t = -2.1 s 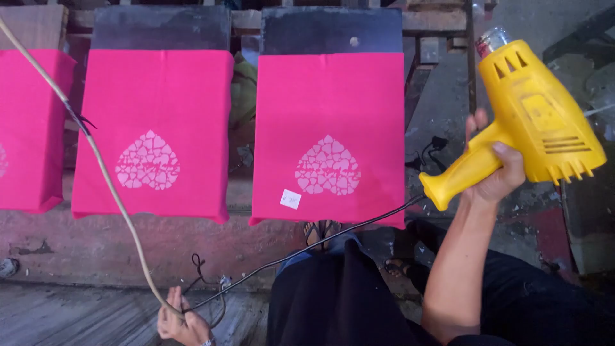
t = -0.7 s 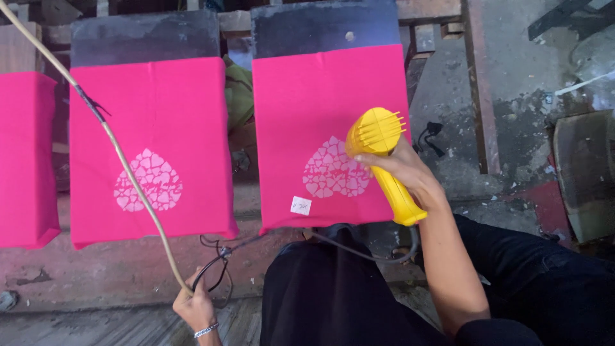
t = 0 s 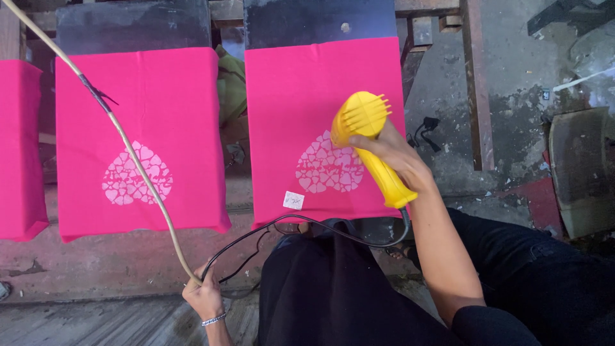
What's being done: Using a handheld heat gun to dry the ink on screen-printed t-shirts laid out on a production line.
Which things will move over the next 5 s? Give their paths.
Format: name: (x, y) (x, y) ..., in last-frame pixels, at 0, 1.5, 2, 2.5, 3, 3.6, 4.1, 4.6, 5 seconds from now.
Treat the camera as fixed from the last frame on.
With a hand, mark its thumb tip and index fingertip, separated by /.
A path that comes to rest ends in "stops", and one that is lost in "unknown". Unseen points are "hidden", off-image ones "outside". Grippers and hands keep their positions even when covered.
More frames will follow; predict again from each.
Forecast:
yellow heat gun: (366, 136) (371, 147) (379, 152) (361, 130) (352, 135) (367, 154) (387, 169) (389, 179) (361, 198)
beige and black power cord: (159, 204) (167, 196) (167, 197) (161, 206) (163, 202) (166, 204) (168, 203) (170, 197) (165, 202)
left hand: (214, 262)/(210, 259) (220, 260)/(219, 258) (220, 260)/(223, 263) (216, 268)/(217, 268) (221, 269)/(220, 267) (220, 268)/(221, 268) (218, 264)/(219, 268) (223, 269)/(225, 260) (214, 264)/(219, 254)
right hand: (348, 139)/(349, 122) (351, 157)/(352, 140) (365, 156)/(364, 140) (344, 133)/(347, 118) (338, 135)/(337, 121) (359, 152)/(354, 158) (376, 167)/(371, 157) (377, 178)/(379, 158) (347, 205)/(342, 182)

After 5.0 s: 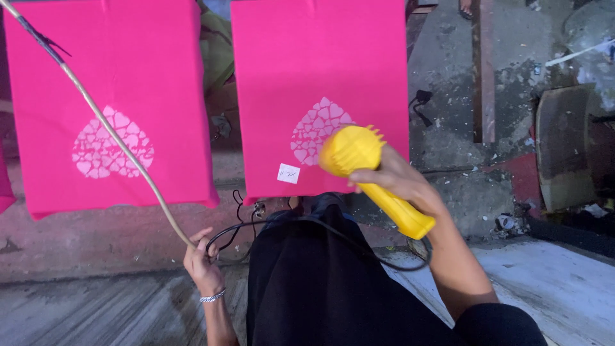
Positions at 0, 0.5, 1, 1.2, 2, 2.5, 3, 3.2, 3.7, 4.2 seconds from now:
yellow heat gun: (363, 169) (344, 164) (327, 142) (343, 118) (385, 162) (376, 116) (361, 101) (382, 135) (359, 122) (346, 108)
beige and black power cord: (146, 175) (142, 183) (145, 185) (147, 179) (157, 160) (154, 167) (151, 170) (154, 169) (156, 178) (154, 185)
left hand: (204, 240)/(209, 230) (181, 255)/(210, 249) (170, 257)/(209, 252) (171, 255)/(210, 253) (177, 239)/(213, 243) (174, 243)/(211, 246) (172, 246)/(210, 248) (174, 244)/(210, 247) (176, 252)/(213, 251) (178, 262)/(213, 257)
right hand: (350, 176)/(342, 152) (328, 174)/(322, 156) (310, 148)/(309, 128) (322, 123)/(327, 104) (372, 168)/(368, 143) (359, 113)/(359, 95) (341, 104)/(352, 81) (366, 137)/(368, 108) (344, 121)/(340, 106) (336, 103)/(331, 91)

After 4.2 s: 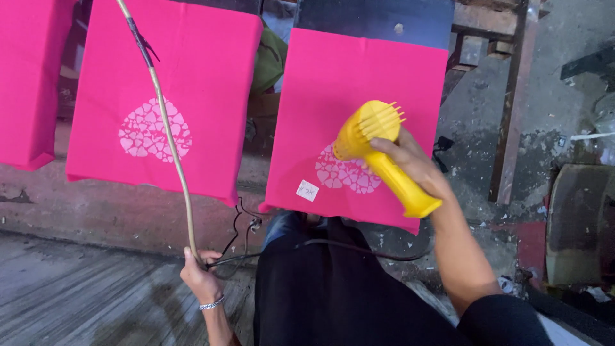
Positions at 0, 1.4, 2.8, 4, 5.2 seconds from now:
yellow heat gun: (377, 146) (111, 140) (70, 96) (135, 131) (110, 102)
beige and black power cord: (181, 175) outside outside outside outside
left hand: (184, 252)/(217, 254) outside outside outside outside
right hand: (369, 141)/(366, 128) (93, 120)/(115, 136) (55, 70)/(79, 88) (124, 108)/(144, 123) (94, 73)/(117, 92)

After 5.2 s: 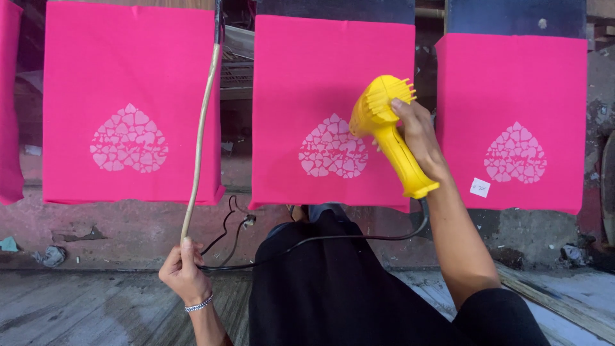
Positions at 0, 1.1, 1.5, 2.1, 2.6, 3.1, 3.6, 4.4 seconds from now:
yellow heat gun: (386, 125) (340, 142) (131, 147) (82, 137) (55, 123) (79, 151) (105, 161) (43, 129)
beige and black power cord: (196, 178) (112, 189) outside outside outside outside outside outside
left hand: (185, 240)/(200, 259) (101, 249)/(124, 266) outside outside outside outside outside outside
right hand: (391, 100)/(378, 114) (392, 126)/(321, 123) (122, 129)/(126, 143) (65, 114)/(85, 139) (31, 103)/(62, 117) (64, 129)/(81, 151) (89, 143)/(110, 152) (9, 110)/(49, 112)

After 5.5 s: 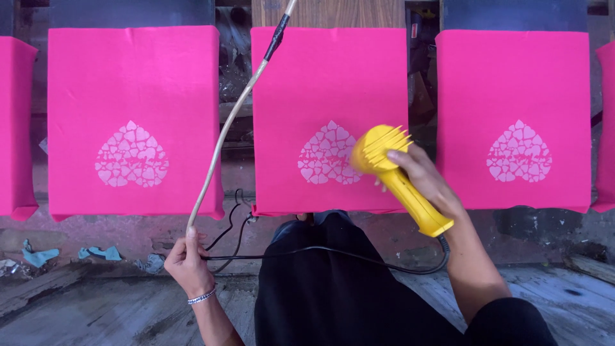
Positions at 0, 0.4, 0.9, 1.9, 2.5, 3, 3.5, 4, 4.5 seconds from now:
yellow heat gun: (390, 169) (382, 172) (178, 174) (66, 161) (52, 140) (61, 128) (84, 137) (98, 176) (97, 195)
beige and black power cord: (211, 169) (186, 167) (66, 163) outside outside outside outside outside outside
left hand: (190, 229)/(205, 251) (161, 227)/(178, 250) (11, 238)/(35, 247) outside outside outside outside outside outside
right hand: (387, 153)/(379, 163) (399, 158)/(367, 162) (172, 162)/(174, 168) (46, 145)/(73, 151) (37, 119)/(61, 139) (43, 106)/(69, 123) (71, 116)/(92, 129) (86, 158)/(105, 172) (75, 182)/(99, 181)

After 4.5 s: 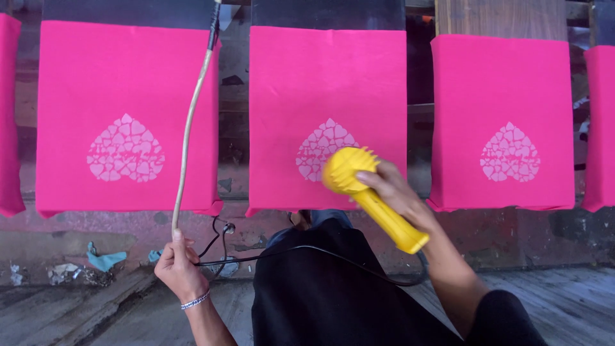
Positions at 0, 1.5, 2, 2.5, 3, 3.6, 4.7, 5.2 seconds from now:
yellow heat gun: (363, 188) (290, 133) (108, 168) (69, 177) (54, 133) (58, 128) (67, 127) (110, 150)
beige and black power cord: (183, 173) (120, 159) outside outside outside outside outside outside
left hand: (175, 233)/(193, 259) (104, 224)/(119, 230) outside outside outside outside outside outside
right hand: (356, 175)/(348, 176) (297, 111)/(283, 112) (92, 153)/(109, 151) (51, 160)/(74, 165) (43, 110)/(64, 126) (42, 101)/(67, 120) (55, 99)/(78, 125) (101, 127)/(126, 136)

